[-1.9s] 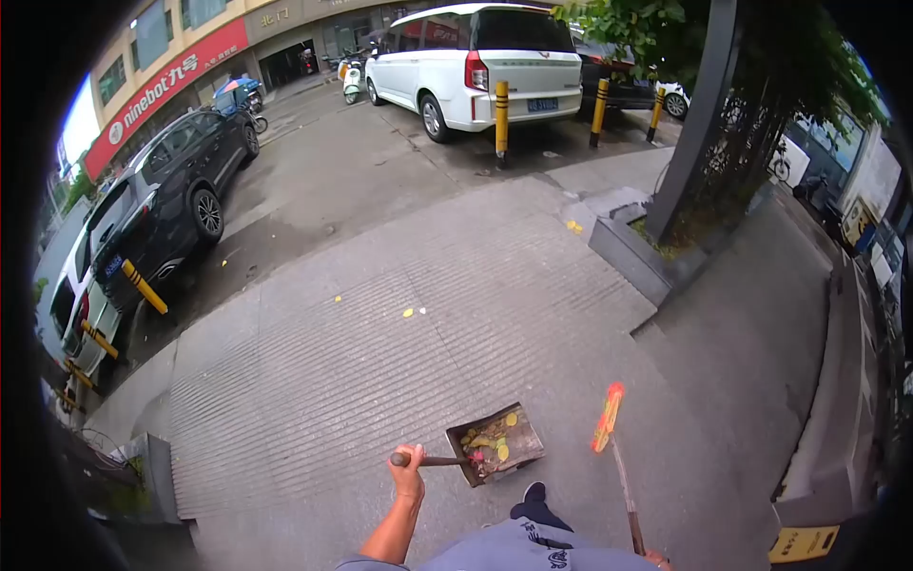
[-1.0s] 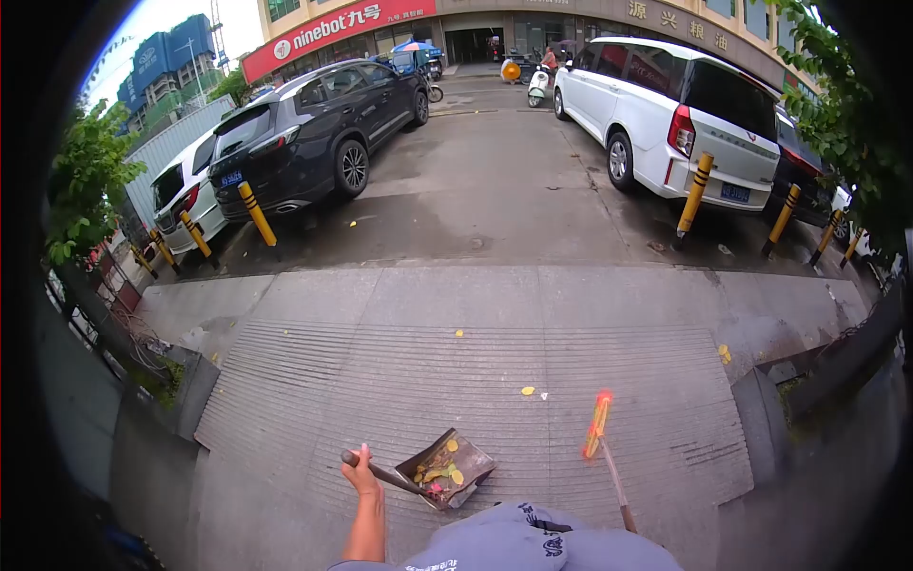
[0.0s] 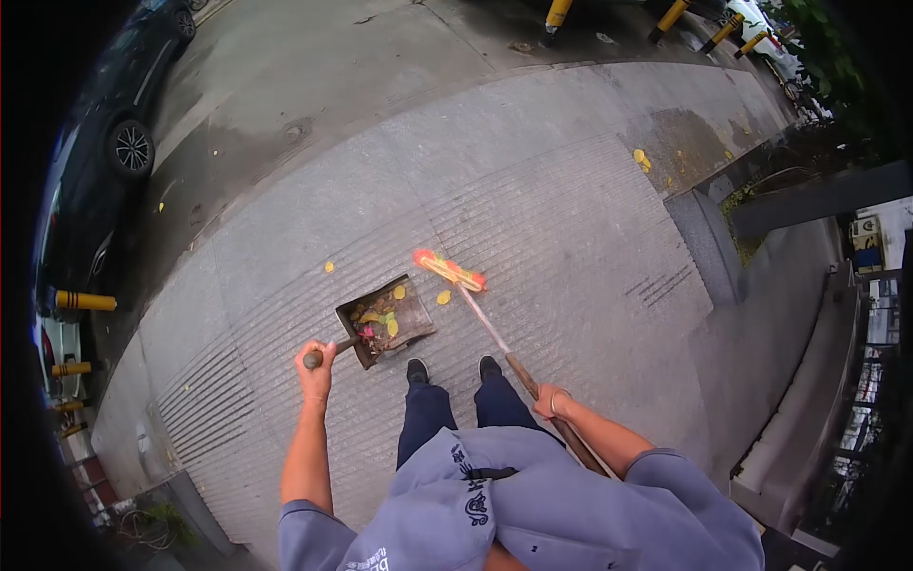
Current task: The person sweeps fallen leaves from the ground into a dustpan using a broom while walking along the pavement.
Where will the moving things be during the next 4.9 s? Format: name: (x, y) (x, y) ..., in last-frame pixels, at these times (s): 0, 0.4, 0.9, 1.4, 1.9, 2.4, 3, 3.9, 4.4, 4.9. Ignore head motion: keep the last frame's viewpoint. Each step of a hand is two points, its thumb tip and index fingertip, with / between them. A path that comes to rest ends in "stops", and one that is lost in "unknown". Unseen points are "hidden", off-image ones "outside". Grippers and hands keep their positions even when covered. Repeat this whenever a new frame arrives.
orange broom with long handle: (451, 273) (411, 243) (374, 239) (350, 214) (265, 216) (236, 227) (230, 236) (318, 157) (472, 98) (593, 80)
long-handled metal dustpan: (385, 321) (358, 310) (337, 307) (288, 300) (243, 295) (234, 285) (236, 295) (247, 267) (362, 135) (479, 53)
pile of yellow leaves: (378, 321) (350, 308) (329, 306) (283, 300) (238, 297) (230, 289) (233, 300) (244, 269) (357, 137) (475, 53)
left hand: (325, 344)/(320, 357) (294, 324)/(289, 337) (273, 317)/(268, 329) (204, 360)/(206, 373) (202, 348)/(204, 360) (186, 343)/(188, 355) (192, 361)/(194, 371) (182, 315)/(184, 327) unknown
right hand: (540, 406)/(543, 404) (519, 414)/(524, 407) (496, 425)/(501, 416) (479, 335)/(484, 331) (357, 271)/(362, 270) (336, 279)/(341, 275) (316, 254)/(321, 254) (394, 268)/(398, 266) unknown

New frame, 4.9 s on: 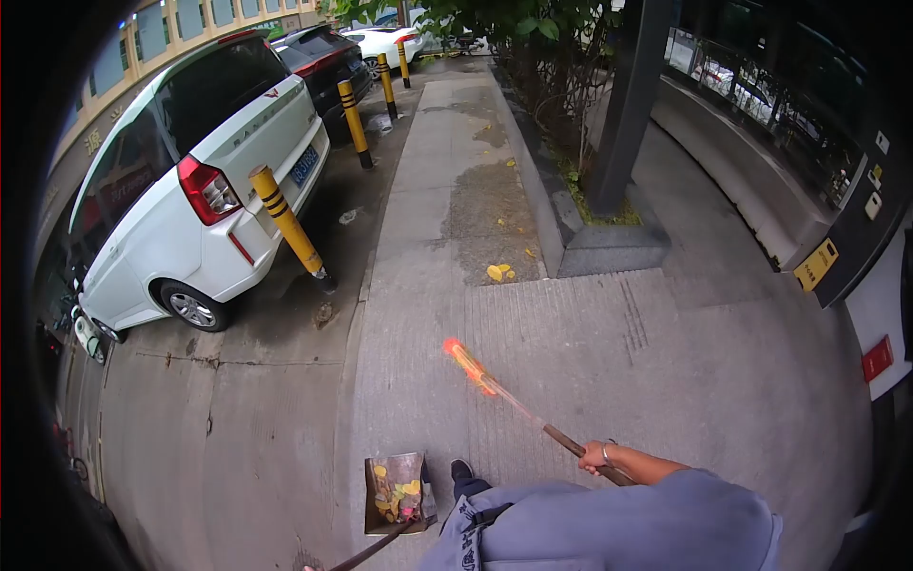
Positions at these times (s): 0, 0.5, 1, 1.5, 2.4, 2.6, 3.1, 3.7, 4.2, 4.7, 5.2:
orange broom with long handle: (472, 368) (466, 253) (441, 171) (440, 162) (465, 160) (497, 167) (486, 182) (475, 165) (488, 171) (453, 130) (464, 160)
long-handled metal dustpan: (397, 492) (368, 323) (353, 219) (363, 166) (415, 123) (429, 124) (452, 132) (452, 140) (446, 130) stops
pile of yellow leaves: (395, 498) (366, 324) (352, 221) (361, 167) (414, 123) (428, 123) (452, 132) (452, 138) (444, 129) stops
left hand: (307, 567)/outside (267, 342)/(270, 350) (277, 226)/(279, 232) (303, 164)/(303, 167) (380, 106)/(377, 108) (399, 98)/(396, 99) (429, 99)/(426, 100) (448, 128)/(444, 127) (445, 117)/(440, 117) (444, 123)/(439, 122) (438, 125)/(434, 124)
right hand: (578, 467)/(585, 467) (524, 351)/(529, 351) (471, 226)/(474, 229) (452, 190)/(458, 193) (435, 173)/(441, 178) (456, 195)/(464, 193) (425, 193)/(431, 200) (403, 167)/(403, 171) (419, 185)/(419, 189) (404, 147)/(402, 148) (401, 173)/(402, 176)

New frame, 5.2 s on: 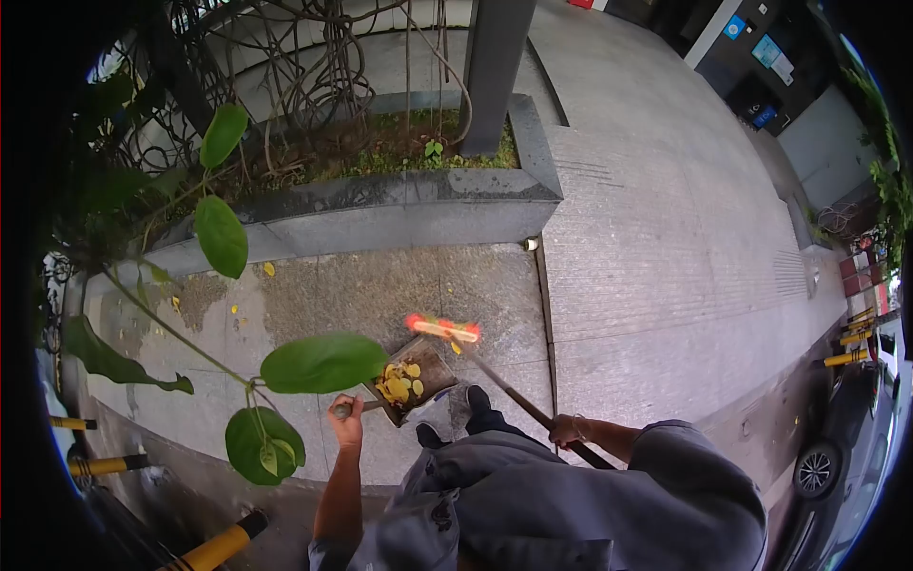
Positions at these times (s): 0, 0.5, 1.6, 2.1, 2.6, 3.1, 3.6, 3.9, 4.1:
orange broom with long handle: (444, 330) (427, 268) (277, 346) (227, 321) (149, 331) (163, 340) (162, 334) (138, 322) (115, 314)
long-handled metal dustpan: (409, 381) (410, 390) (248, 457) (211, 471) (162, 443) (134, 440) (133, 445) (129, 422) (125, 409)
pile of yellow leaves: (401, 383) (399, 392) (250, 465) (212, 477) (163, 447) (135, 444) (134, 448) (130, 425) (126, 411)
left hand: (356, 399)/(352, 409) (321, 406)/(320, 418) (224, 514)/(234, 525) (198, 523)/(206, 532) (159, 518)/(164, 522) (139, 508)/(143, 511) (134, 508)/(137, 510) (123, 488)/(125, 489) (116, 481)/(118, 480)
right hand: (552, 449)/(553, 446) (541, 370)/(540, 367) (438, 407)/(452, 416) (348, 368)/(367, 368) (222, 322)/(233, 323) (224, 356)/(238, 359) (221, 359)/(234, 361) (171, 321)/(180, 326) (150, 297)/(154, 297)

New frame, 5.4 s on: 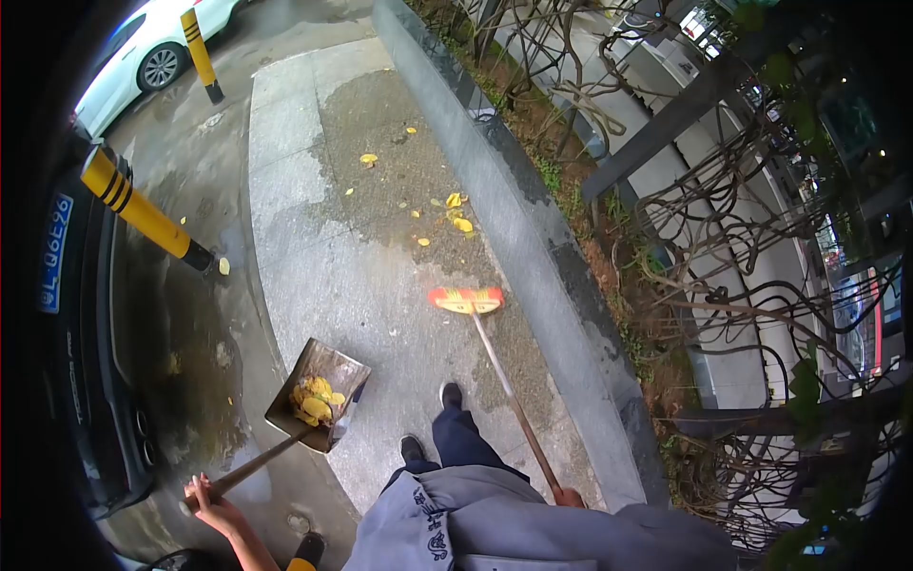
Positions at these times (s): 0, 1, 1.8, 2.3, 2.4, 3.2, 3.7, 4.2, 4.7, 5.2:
orange broom with long handle: (466, 301) (403, 219) (392, 134) (404, 107) (401, 78) (355, 77) (378, 55) (384, 50) (390, 45) (392, 49)
long-handled metal dustpan: (318, 395) (292, 197) (251, 164) (296, 141) (308, 124) (300, 69) (299, 54) (333, 33) (337, 28) (343, 28)
pile of yellow leaves: (317, 401) (291, 201) (249, 167) (293, 144) (306, 127) (298, 70) (297, 54) (330, 33) (333, 28) (339, 28)
left hand: (193, 481)/(202, 492) (130, 260)/(137, 265) (141, 190)/(142, 197) (177, 134)/(179, 139) (191, 109)/(193, 114) (210, 69)/(209, 71) (230, 49)/(229, 50) (282, 27)/(279, 28) (305, 27)/(300, 29) (315, 27)/(310, 27)
right hand: (553, 488)/(558, 499) (552, 368)/(564, 386) (453, 290)/(464, 312) (467, 206)/(476, 226) (458, 156)/(468, 173) (429, 97)/(435, 99) (448, 55)/(454, 57) (423, 72)/(427, 74) (404, 68)/(408, 70) (402, 70)/(406, 75)

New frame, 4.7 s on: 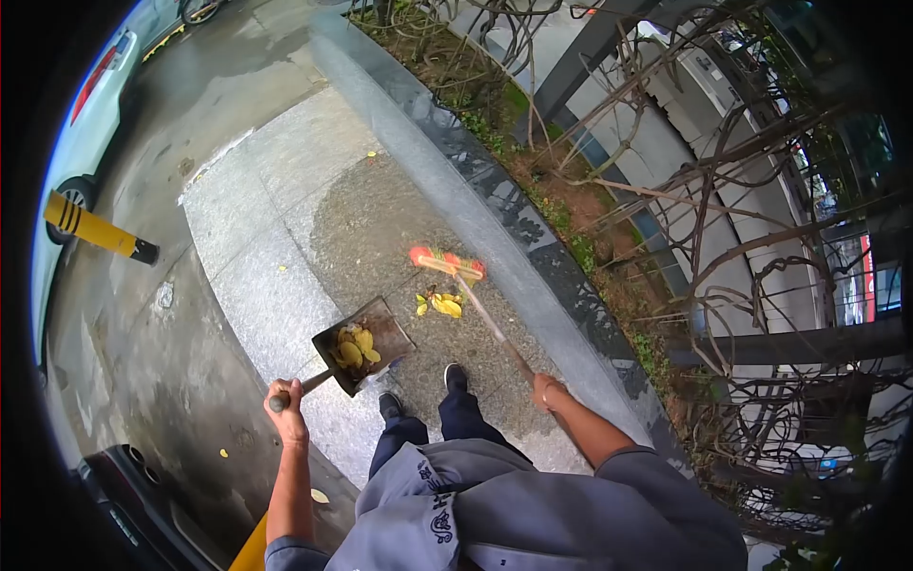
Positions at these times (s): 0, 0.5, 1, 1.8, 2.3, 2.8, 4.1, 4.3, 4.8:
orange broom with long handle: (448, 264) (446, 257) (376, 278) (446, 294) (412, 282) (425, 274) (330, 244) (322, 204) (323, 94)
long-handled metal dustpan: (364, 345) (370, 330) (370, 331) (374, 344) (373, 349) (373, 350) (288, 373) (259, 340) (267, 186)
pile of yellow leaves: (355, 348) (362, 334) (364, 332) (367, 345) (369, 352) (370, 352) (286, 378) (257, 344) (266, 188)
left hand: (297, 382)/(294, 400) (312, 362)/(306, 379) (304, 357)/(299, 373) (317, 388)/(312, 400) (300, 386)/(294, 403) (286, 391)/(283, 407) (200, 439)/(207, 454) (186, 415)/(192, 430) (184, 250)/(184, 261)
right hand: (538, 400)/(541, 395) (530, 394)/(533, 391) (523, 419)/(523, 414) (534, 435)/(535, 434) (530, 424)/(535, 423) (542, 422)/(543, 418) (476, 386)/(479, 376) (459, 325)/(464, 323) (404, 143)/(410, 145)

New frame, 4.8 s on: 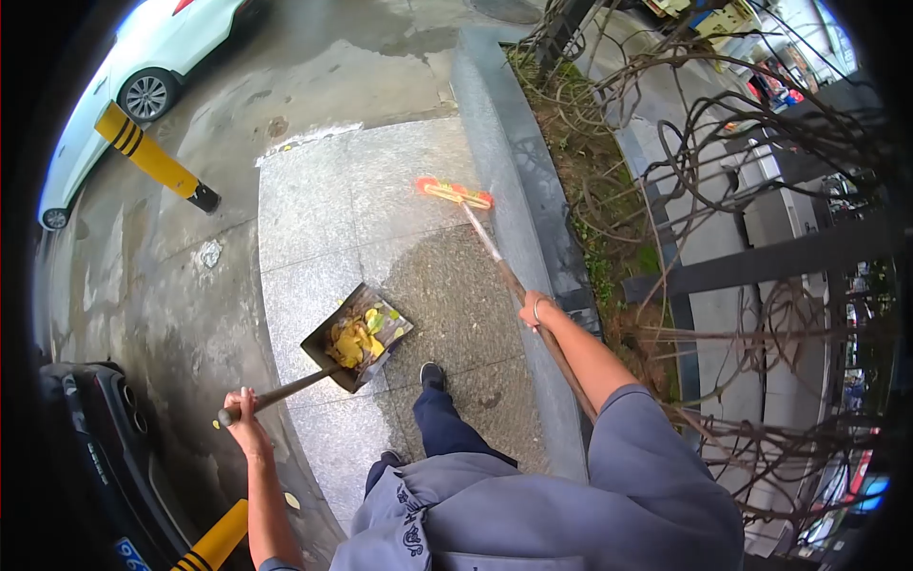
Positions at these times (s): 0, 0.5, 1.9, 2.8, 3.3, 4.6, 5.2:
orange broom with long handle: (455, 194) (392, 250) (204, 338) (134, 385) (138, 462) (138, 467) (207, 547)
long-handled metal dustpan: (357, 337) (382, 299) (220, 399) (156, 451) (151, 475) (132, 454) (178, 523)
pile of yellow leaves: (355, 338) (379, 301) (219, 403) (158, 453) (153, 477) (133, 455) (178, 522)
left hand: (245, 391)/(245, 407) (288, 339)/(288, 353) (188, 437)/(192, 446) (180, 525)/(185, 525) (169, 514)/(172, 513) (152, 500)/(152, 498) (206, 553)/(201, 545)
right hand: (526, 315)/(531, 321) (562, 396)/(563, 390) (354, 405)/(357, 400) (187, 307)/(186, 302) (132, 379)/(132, 373) (94, 359)/(97, 356) (129, 446)/(134, 448)

